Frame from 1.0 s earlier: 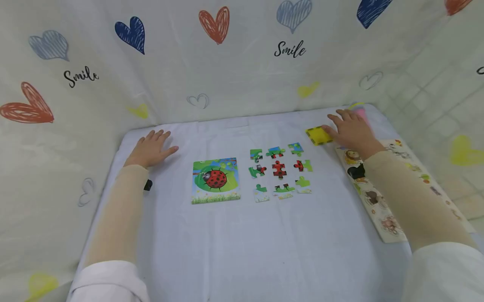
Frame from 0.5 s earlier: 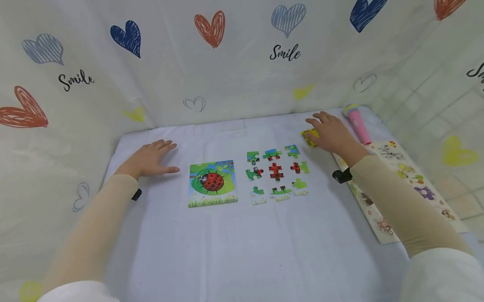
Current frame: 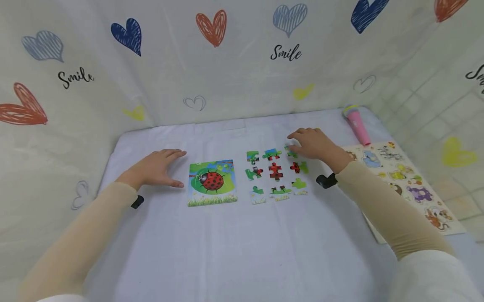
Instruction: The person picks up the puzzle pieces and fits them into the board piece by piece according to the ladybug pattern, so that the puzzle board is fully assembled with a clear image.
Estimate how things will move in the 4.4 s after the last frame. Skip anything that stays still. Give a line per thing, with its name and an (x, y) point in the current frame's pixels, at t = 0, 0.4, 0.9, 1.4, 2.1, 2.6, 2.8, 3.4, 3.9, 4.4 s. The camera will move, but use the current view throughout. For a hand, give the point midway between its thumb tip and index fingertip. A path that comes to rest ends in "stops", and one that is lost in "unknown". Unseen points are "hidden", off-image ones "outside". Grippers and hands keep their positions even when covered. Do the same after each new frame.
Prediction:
green corner puzzle piece with ladybug antennae: (253, 157) (253, 157) (253, 157) (253, 157) (253, 156) (253, 156) (250, 157) (233, 166) (225, 167) (214, 168)
left hand: (191, 169) (195, 179) (195, 182) (194, 184) (197, 185) (199, 185) stops
right hand: (296, 143) (282, 148) (271, 154) (266, 157) (263, 158) (263, 157) (260, 160) (242, 167) (234, 170) (226, 172)

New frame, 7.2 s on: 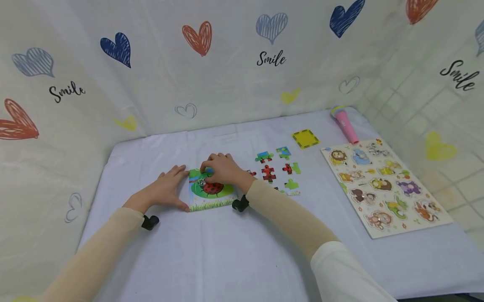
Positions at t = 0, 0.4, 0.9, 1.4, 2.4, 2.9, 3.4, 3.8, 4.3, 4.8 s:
blue-green puzzle piece with red tab: (264, 157) (264, 157) (264, 157) (264, 157) (263, 156) (264, 156) (259, 158) (249, 162) (239, 165) (226, 170)
right hand: (209, 178) (205, 178) (209, 171) (232, 160) (270, 158) (272, 159) (266, 161) (257, 164) (244, 167) (234, 171)

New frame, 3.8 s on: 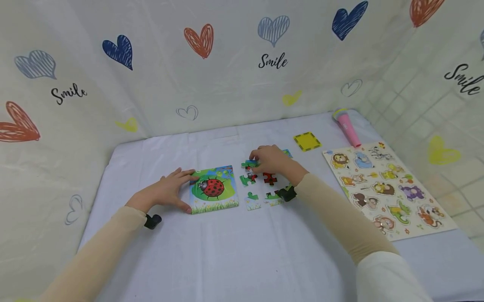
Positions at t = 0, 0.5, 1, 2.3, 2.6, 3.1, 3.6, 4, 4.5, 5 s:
blue-green puzzle piece with red tab: (250, 164) (240, 168) (227, 172) (211, 175) stops
right hand: (258, 167) (246, 170) (235, 173) (216, 179) (216, 179) (215, 179) (216, 177) (221, 175) (239, 166) (262, 158)

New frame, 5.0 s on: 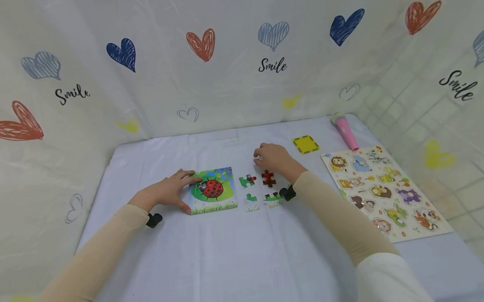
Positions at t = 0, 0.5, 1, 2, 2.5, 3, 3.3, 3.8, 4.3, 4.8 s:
blue-green corner puzzle piece: (282, 157) (281, 156) (279, 156) (278, 157) (263, 160) (250, 165) (241, 167) (231, 172) (224, 174) (222, 174)
right hand: (261, 160) (283, 157) (287, 159) (286, 151) (273, 155) (259, 160) (250, 162) (239, 166) (231, 170) (231, 171)

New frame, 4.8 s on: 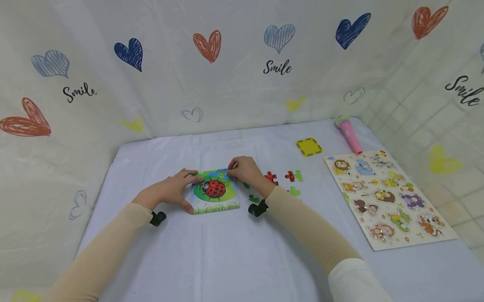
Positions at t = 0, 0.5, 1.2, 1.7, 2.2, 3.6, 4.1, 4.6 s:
green puzzle piece with ladybug face: (246, 185) (246, 185) (246, 185) (246, 185) (248, 181) (242, 183) (231, 183) (215, 187)
right hand: (234, 172) (228, 177) (228, 177) (241, 167) (257, 176) (253, 183) (242, 186) (229, 189)

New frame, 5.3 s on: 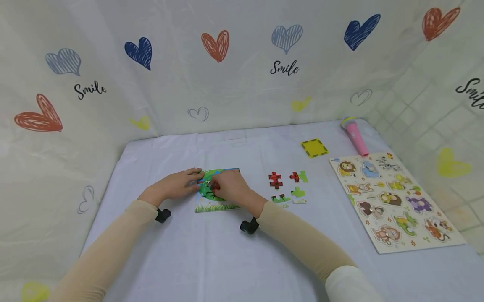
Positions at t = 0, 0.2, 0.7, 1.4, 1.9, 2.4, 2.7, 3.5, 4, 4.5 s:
right hand: (219, 189) (218, 189) (216, 189) (218, 191) (216, 189) (226, 183) (235, 182) (266, 176) (281, 176) (282, 177)

